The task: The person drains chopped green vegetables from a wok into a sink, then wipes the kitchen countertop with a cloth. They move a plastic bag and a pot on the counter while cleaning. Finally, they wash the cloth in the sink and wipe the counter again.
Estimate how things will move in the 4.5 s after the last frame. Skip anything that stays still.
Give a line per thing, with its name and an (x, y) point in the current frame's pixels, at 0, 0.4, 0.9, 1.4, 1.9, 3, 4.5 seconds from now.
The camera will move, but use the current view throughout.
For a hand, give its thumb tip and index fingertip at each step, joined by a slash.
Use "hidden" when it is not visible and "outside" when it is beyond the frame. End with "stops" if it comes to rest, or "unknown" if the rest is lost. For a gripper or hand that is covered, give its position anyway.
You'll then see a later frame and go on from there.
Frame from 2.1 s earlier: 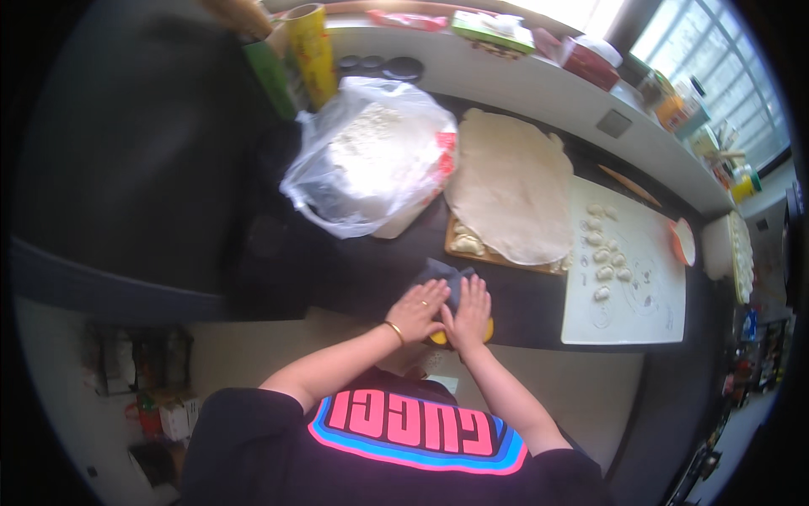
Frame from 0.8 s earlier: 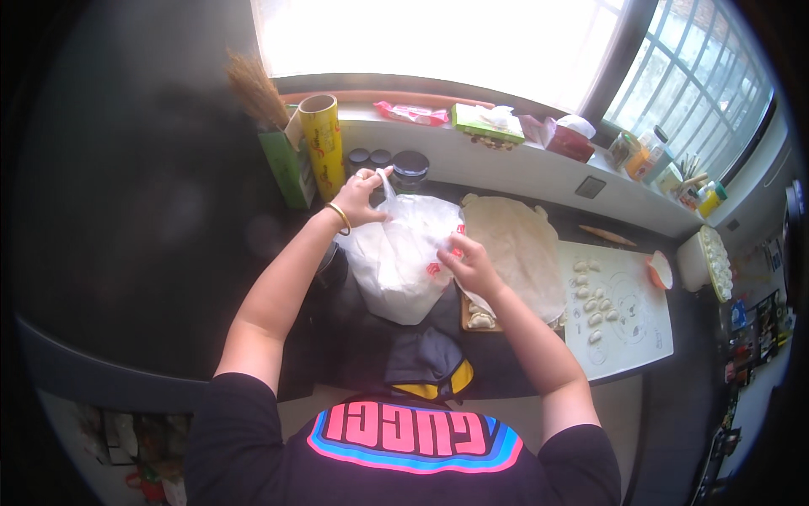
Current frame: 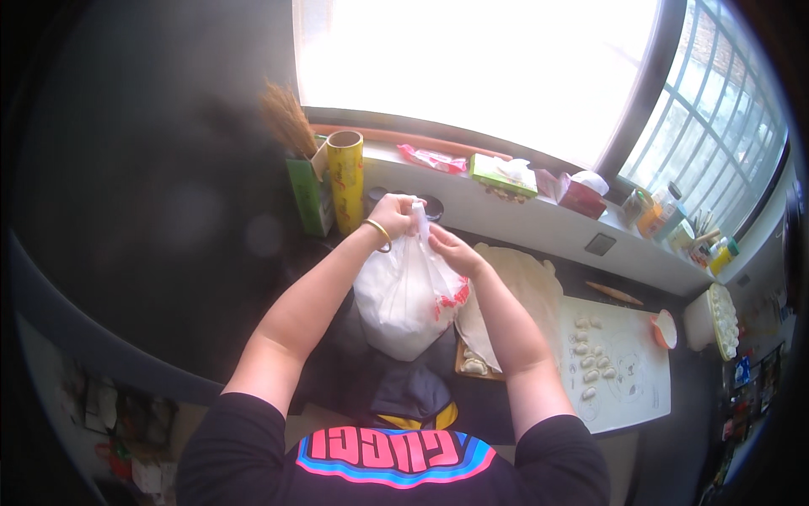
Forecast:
gray and yellow cloth: (413, 397) (413, 397) (413, 397) (413, 397) (413, 397) (408, 399) (323, 382)
left hand: (418, 217)/(424, 210) (434, 223)/(436, 221) (430, 250)/(406, 238) (399, 256)/(406, 252) (392, 238)/(394, 237) (401, 329)/(403, 297) (274, 361)/(268, 329)
right hand: (430, 233)/(419, 222) (414, 229)/(404, 223) (428, 226)/(417, 229) (418, 255)/(414, 255) (412, 245)/(410, 238) (423, 381)/(449, 359) (322, 379)/(310, 361)

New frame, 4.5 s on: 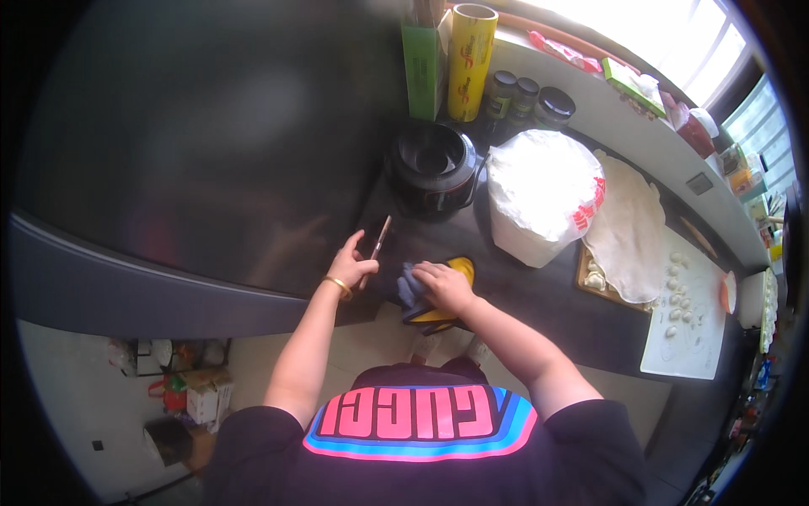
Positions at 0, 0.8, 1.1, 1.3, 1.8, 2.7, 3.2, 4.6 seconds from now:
gray and yellow cloth: (431, 293) (415, 309) (478, 247) (431, 275) (420, 275) (522, 299) (614, 327) (668, 435)
smartphone: (375, 250) (423, 254) (441, 276) (426, 255) (359, 292) (378, 238) (376, 227) hidden
left hand: (372, 270)/(362, 231) (401, 251)/(431, 251) (426, 259)/(453, 260) (420, 250)/(444, 253) (360, 288)/(347, 270) (384, 262)/(353, 234) (379, 255)/(359, 224) (660, 411)/(659, 399)
right hand: (428, 289)/(417, 268) (439, 310)/(412, 285) (482, 242)/(473, 212) (458, 286)/(440, 254) (436, 269)/(453, 232) (512, 304)/(525, 281) (594, 322)/(612, 322) (661, 433)/(662, 425)

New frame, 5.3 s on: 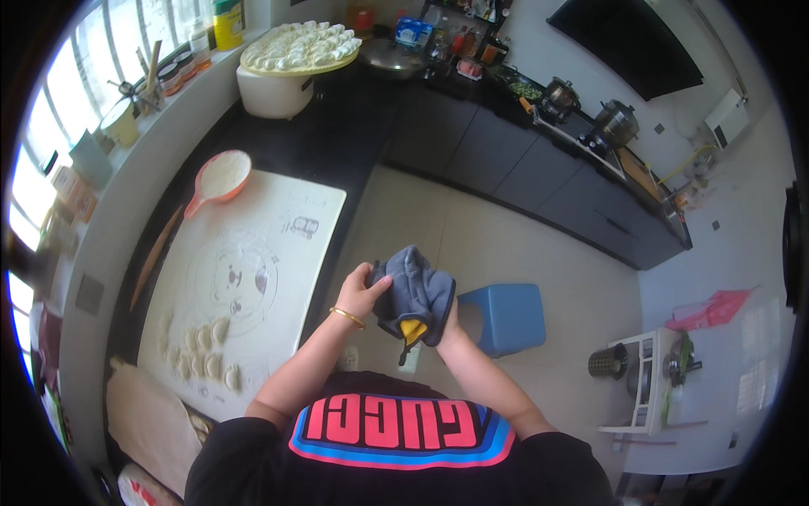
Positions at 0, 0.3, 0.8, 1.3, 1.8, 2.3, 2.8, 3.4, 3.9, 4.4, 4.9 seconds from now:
gray and yellow cloth: (412, 296) (403, 235) (400, 164) (356, 152) (339, 156) (349, 149) (354, 102) (347, 97) (376, 113) (308, 163) (290, 184)
left hand: (390, 277)/(380, 271) (379, 194)/(385, 194) (373, 126)/(375, 125) (313, 153)/(310, 156) (315, 187)/(318, 177) (361, 160)/(348, 148) (365, 111)/(351, 102) (360, 108)/(345, 99) (387, 126)/(374, 113) (325, 168)/(305, 162) (320, 177)/(294, 187)
right hand: (427, 278)/(412, 272) (460, 230)/(432, 226) (434, 165)/(433, 166) (379, 129)/(378, 128) (376, 133)/(371, 134) (358, 155)/(343, 143) (357, 103)/(348, 92) (345, 95)/(340, 85) (380, 114)/(376, 99) (310, 160)/(291, 149) (288, 183)/(265, 184)

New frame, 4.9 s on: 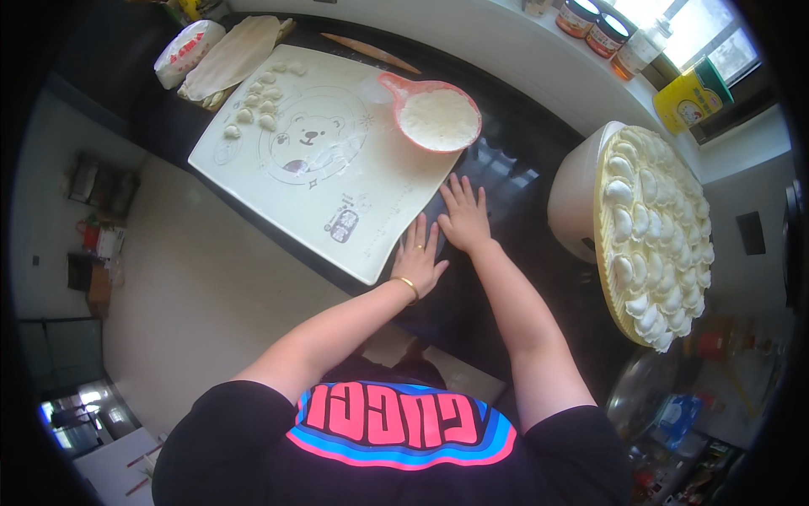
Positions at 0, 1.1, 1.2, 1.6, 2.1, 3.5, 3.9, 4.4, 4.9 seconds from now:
gray and yellow cloth: (439, 218) (468, 160) (476, 146) (481, 184) (437, 302) (248, 487) outside outside outside
left hand: (446, 262)/(432, 223) (485, 192)/(462, 159) (491, 176)/(469, 147) (490, 231)/(479, 191) (429, 329)/(435, 308) outside/(241, 495) outside outside outside
right hand: (443, 216)/(444, 183) (468, 156)/(479, 130) (475, 142)/(485, 118) (490, 185)/(509, 164) (443, 309)/(469, 277) (205, 474)/(226, 475) outside outside outside

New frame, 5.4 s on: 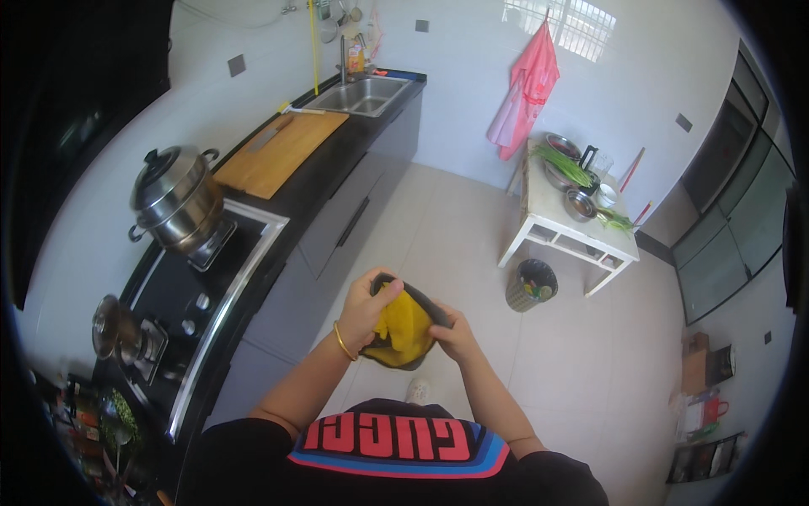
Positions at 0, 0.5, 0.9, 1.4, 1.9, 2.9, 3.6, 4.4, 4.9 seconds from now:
gray and yellow cloth: (402, 324) (484, 214) (476, 157) (433, 112) (431, 90) (390, 85) (378, 108) (375, 125) (359, 128)
left hand: (398, 281)/(399, 286) (464, 185)/(473, 203) (468, 131)/(473, 144) (425, 91)/(429, 100) (420, 76)/(426, 82) (392, 83)/(386, 83) (374, 101)/(378, 104) (369, 120)/(368, 124) (362, 125)/(358, 129)
right hand: (431, 323)/(422, 303) (475, 195)/(481, 197) (475, 138)/(482, 140) (435, 99)/(439, 101) (427, 78)/(431, 79) (388, 72)/(385, 77) (342, 80)/(344, 84) (369, 114)/(370, 120) (354, 126)/(346, 127)

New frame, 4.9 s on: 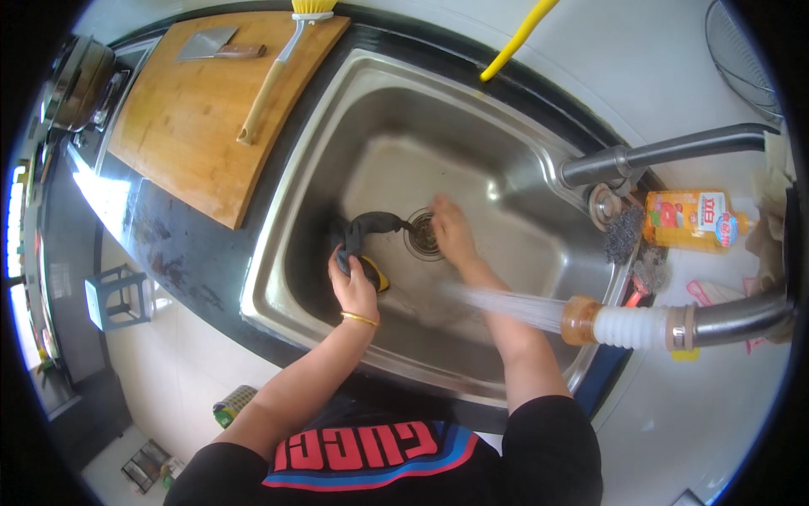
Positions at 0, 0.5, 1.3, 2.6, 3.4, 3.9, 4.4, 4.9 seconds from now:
gray and yellow cloth: (364, 245) (365, 246) (347, 249) stops
round metal sink strainer: (426, 235) (426, 235) (426, 235) (443, 253) (449, 275) (447, 261) (452, 273) (458, 276)
left hand: (351, 255)/(342, 244) (350, 253)/(338, 241) (342, 305)/(331, 279) (433, 262)/(432, 239) (434, 248)/(461, 254) (441, 247)/(451, 251) (451, 259)/(455, 255) (439, 245)/(459, 252)
right hand: (433, 220)/(433, 197) (433, 262)/(431, 247) (408, 225)/(415, 195) (444, 285)/(440, 274) (455, 307)/(454, 290) (470, 308)/(481, 293) (469, 264)/(461, 252) (469, 273)/(467, 255)

